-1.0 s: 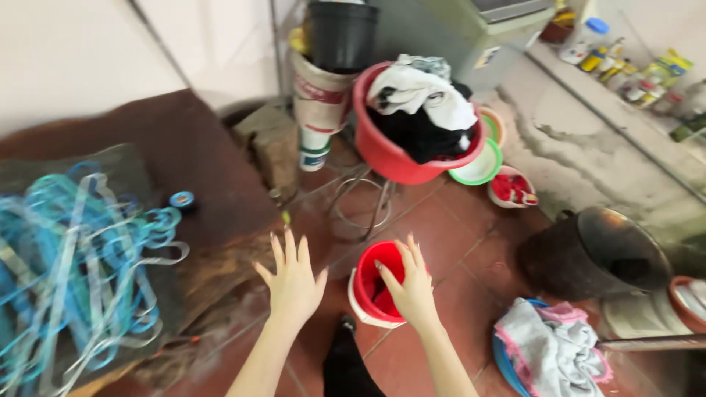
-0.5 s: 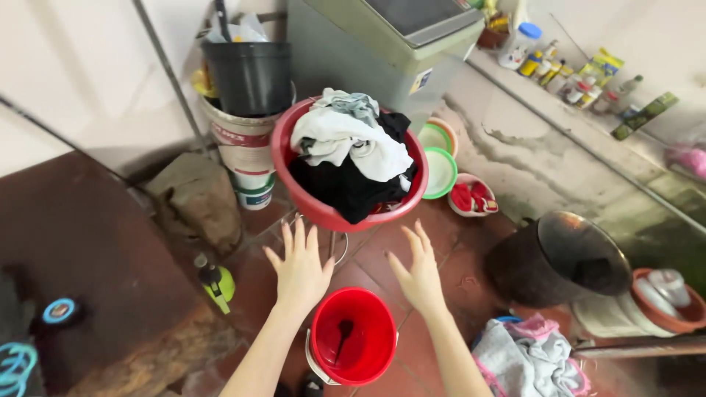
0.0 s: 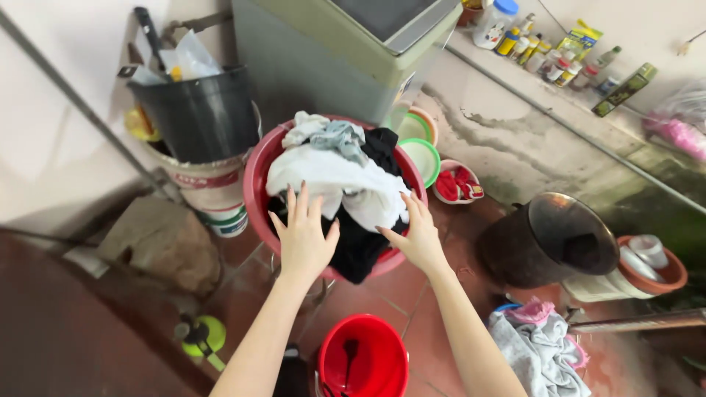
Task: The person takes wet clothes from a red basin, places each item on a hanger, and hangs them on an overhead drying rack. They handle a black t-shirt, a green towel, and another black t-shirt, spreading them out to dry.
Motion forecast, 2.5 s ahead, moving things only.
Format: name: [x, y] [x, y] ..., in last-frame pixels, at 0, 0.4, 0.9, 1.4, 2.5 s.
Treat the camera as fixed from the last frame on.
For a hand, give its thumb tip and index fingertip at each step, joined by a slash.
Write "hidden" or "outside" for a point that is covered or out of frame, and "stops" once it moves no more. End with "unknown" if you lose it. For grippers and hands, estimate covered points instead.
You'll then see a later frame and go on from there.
small grey-blue garment: [340, 140] [340, 140] [357, 133] [434, 190] outside
left hand: [336, 225]/[322, 200] [329, 154]/[319, 131] [357, 122]/[357, 120] [488, 205]/[493, 210] outside
right hand: [378, 230]/[401, 194] [358, 184]/[372, 169] [385, 176]/[399, 155] [461, 232]/[469, 209] outside

